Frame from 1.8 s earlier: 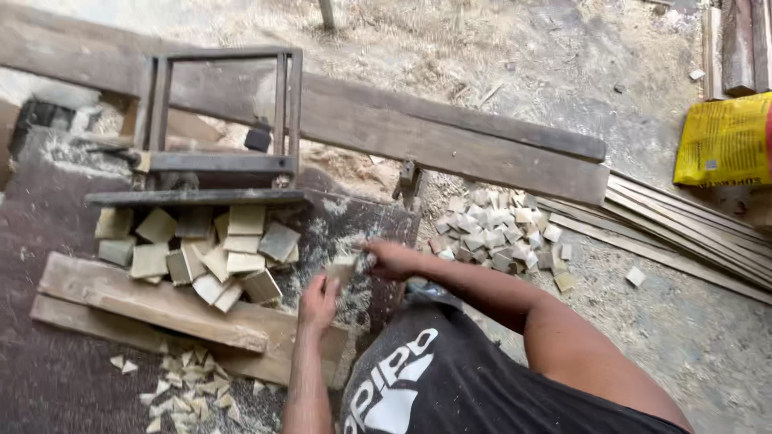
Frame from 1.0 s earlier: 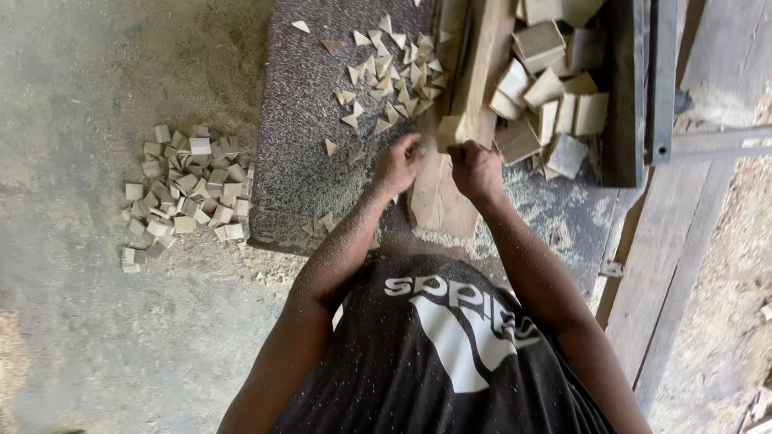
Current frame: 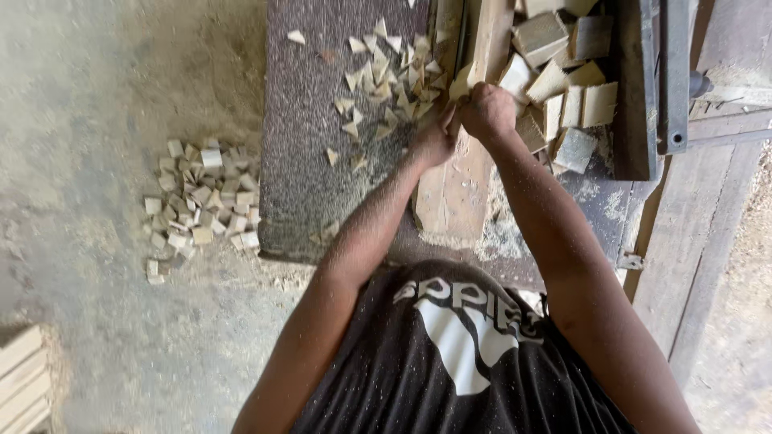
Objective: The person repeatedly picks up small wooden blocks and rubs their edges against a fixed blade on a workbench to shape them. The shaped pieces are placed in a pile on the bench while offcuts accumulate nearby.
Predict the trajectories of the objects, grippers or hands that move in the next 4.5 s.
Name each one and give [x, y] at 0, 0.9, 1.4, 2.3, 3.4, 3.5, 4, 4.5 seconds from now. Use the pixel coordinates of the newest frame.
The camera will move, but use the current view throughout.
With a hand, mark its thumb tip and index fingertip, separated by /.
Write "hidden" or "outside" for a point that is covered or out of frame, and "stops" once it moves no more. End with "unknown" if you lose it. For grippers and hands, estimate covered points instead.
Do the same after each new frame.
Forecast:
small tan wooden block: [463, 82] [440, 139] [464, 108] [457, 39] hidden hidden hidden hidden
pale square wooden block: hidden hidden hidden hidden hidden hidden [573, 203] [489, 184]
grey-white square wooden block: [574, 149] [574, 149] [574, 149] [574, 149] [623, 197] [606, 216] [545, 189] [692, 138]
left hand: [456, 119]/[454, 98] [425, 138]/[437, 139] [442, 148]/[449, 124] [411, 208]/[412, 204] [633, 183]/[645, 147] [609, 206]/[621, 166] [565, 216]/[585, 188] [478, 190]/[486, 168]
right hand: [463, 100]/[475, 111] [450, 167]/[457, 172] [456, 120]/[468, 145] [456, 65]/[464, 69] [543, 245]/[543, 238] [531, 236]/[531, 228] [486, 248]/[487, 237] [475, 201]/[472, 192]

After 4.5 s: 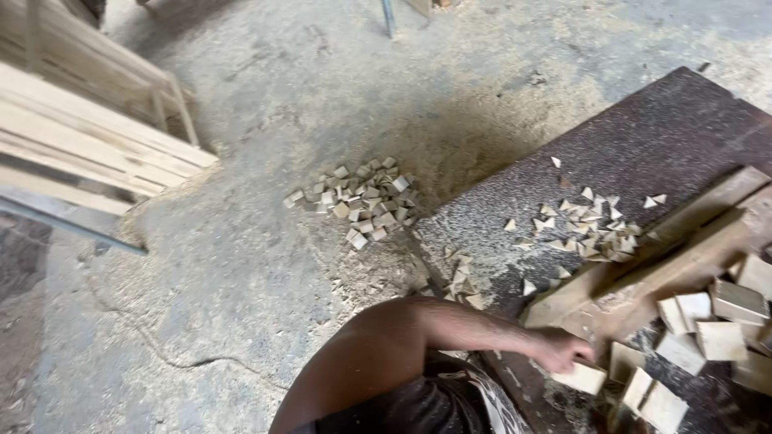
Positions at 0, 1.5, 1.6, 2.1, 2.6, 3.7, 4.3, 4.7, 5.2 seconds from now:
pale square wooden block: [580, 377] [513, 389] [531, 383] [512, 303] [652, 304] [669, 309] [553, 378] [500, 346] [519, 321]
left hand: [568, 373]/[587, 364] [520, 383]/[522, 372] [533, 375]/[535, 366] [511, 304]/[513, 297] [650, 298]/[665, 294] [674, 302]/[682, 308] [549, 378]/[561, 384] [503, 337]/[516, 344] [523, 313]/[534, 317]
right hand: [559, 376]/[558, 375] outside outside outside outside outside outside outside outside

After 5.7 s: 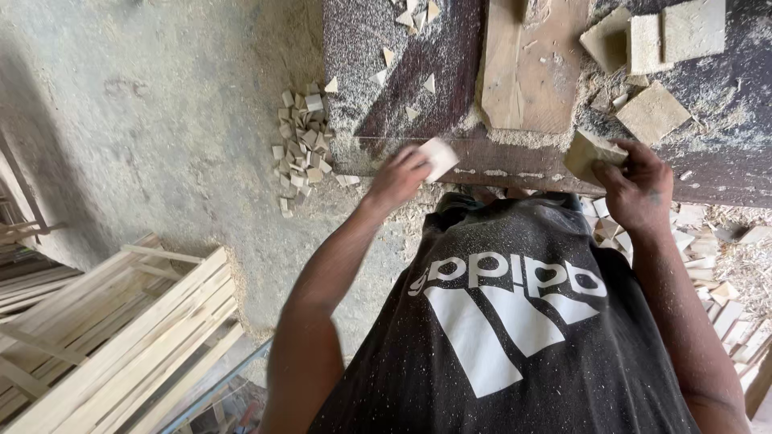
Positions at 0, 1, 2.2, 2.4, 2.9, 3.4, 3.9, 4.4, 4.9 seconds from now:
pale square wooden block: [438, 158] [361, 176] [552, 69] stops
olive-brown square wooden block: [594, 158] [563, 142] outside outside outside outside outside [469, 19] outside
left hand: [420, 174]/[430, 171] [352, 187]/[354, 176] [499, 44]/[498, 6] [497, 38]/outside [500, 32]/outside [506, 11]/outside [468, 83]/[469, 59] [453, 27]/[474, 28] [506, 42]/[509, 9]
right hand: [604, 162]/[608, 146] [582, 161]/[582, 160] outside/[516, 16] outside/[521, 10] outside/[518, 2] outside outside [487, 46]/[492, 46] [505, 0]/[523, 28]

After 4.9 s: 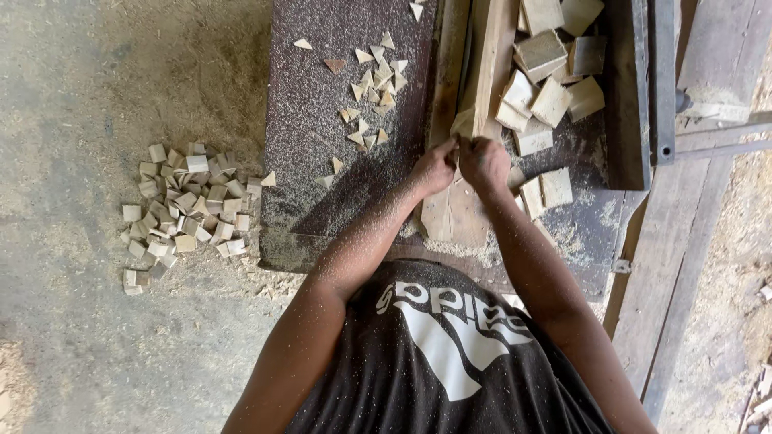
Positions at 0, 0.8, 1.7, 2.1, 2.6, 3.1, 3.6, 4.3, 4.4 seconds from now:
pale square wooden block: [497, 212] [497, 212] [498, 197] [480, 135] [481, 103] [454, 185] [470, 147] [475, 103] [472, 102]
olive-brown square wooden block: [463, 123] [459, 63] hidden hidden hidden hidden hidden hidden hidden
left hand: [449, 160]/[456, 136] [424, 200]/[427, 183] [479, 190]/[479, 193] [462, 163]/[463, 136] [467, 155]/[475, 130] [435, 179]/[447, 157] [448, 160]/[449, 159] [460, 149]/[468, 121] [459, 167]/[461, 134]
right hand: [460, 134]/[468, 159] [452, 75]/[459, 89] [502, 212]/[498, 216] [480, 140]/[486, 157] [479, 119]/[491, 133] [460, 172]/[473, 179] [471, 160]/[471, 177] [475, 120]/[484, 138] [473, 113]/[484, 126]

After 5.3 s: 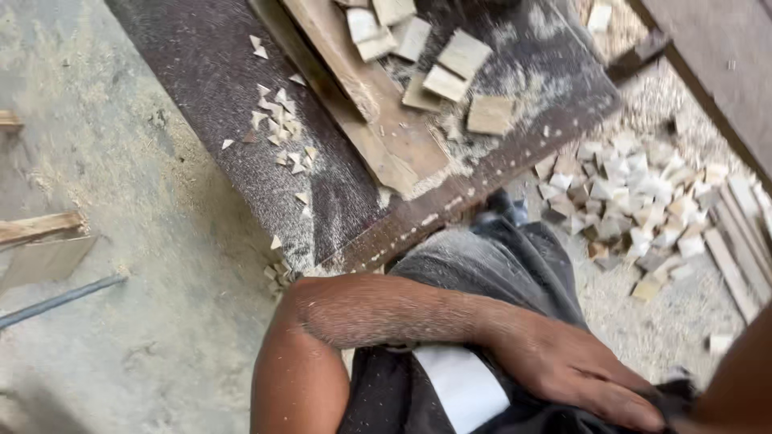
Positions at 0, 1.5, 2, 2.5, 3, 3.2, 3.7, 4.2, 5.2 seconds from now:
beige square wooden block: [491, 115] [371, 100] [374, 82] [358, 54] [387, 150] [373, 123] [373, 82] [358, 66] hidden
brown square wooden block: [420, 93] [420, 93] [420, 93] [420, 93] [420, 93] [420, 93] [420, 93] [433, 96] [461, 101]
left hand: [626, 403]/[637, 409] [355, 149]/[357, 141] [378, 121]/[368, 99] [388, 138]/[373, 122] [376, 157]/[377, 154] [349, 135]/[367, 138] [377, 117]/[360, 93] [373, 128]/[362, 116] [443, 108]/[449, 100]
right hand: [593, 115]/[608, 114] [362, 114]/[373, 118] [357, 91]/[377, 99] [344, 70]/[361, 72] [358, 156]/[364, 136] [369, 132]/[384, 141] [356, 89]/[374, 100] [353, 71]/[365, 71] [631, 415]/[533, 413]

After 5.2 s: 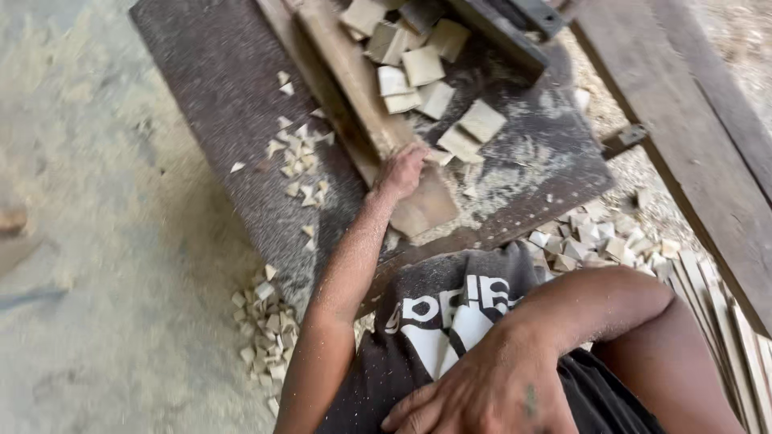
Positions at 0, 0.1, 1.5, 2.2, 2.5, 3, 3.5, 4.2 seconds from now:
brown square wooden block: [437, 157] [426, 149] [329, 128] [316, 119] [323, 117] [311, 108] [340, 204] [327, 131]
left hand: [421, 161]/[426, 154] [409, 160]/[414, 155] [356, 149]/[354, 137] [354, 204]/[351, 193] [354, 199]/[350, 187] [354, 213]/[351, 201] [353, 197]/[358, 185] [362, 165]/[349, 142]
right hand: outside outside [347, 136]/[360, 141] [338, 122]/[350, 126] [341, 116]/[354, 119] [338, 116]/[345, 117] [356, 192]/[367, 185] [346, 141]/[366, 144]

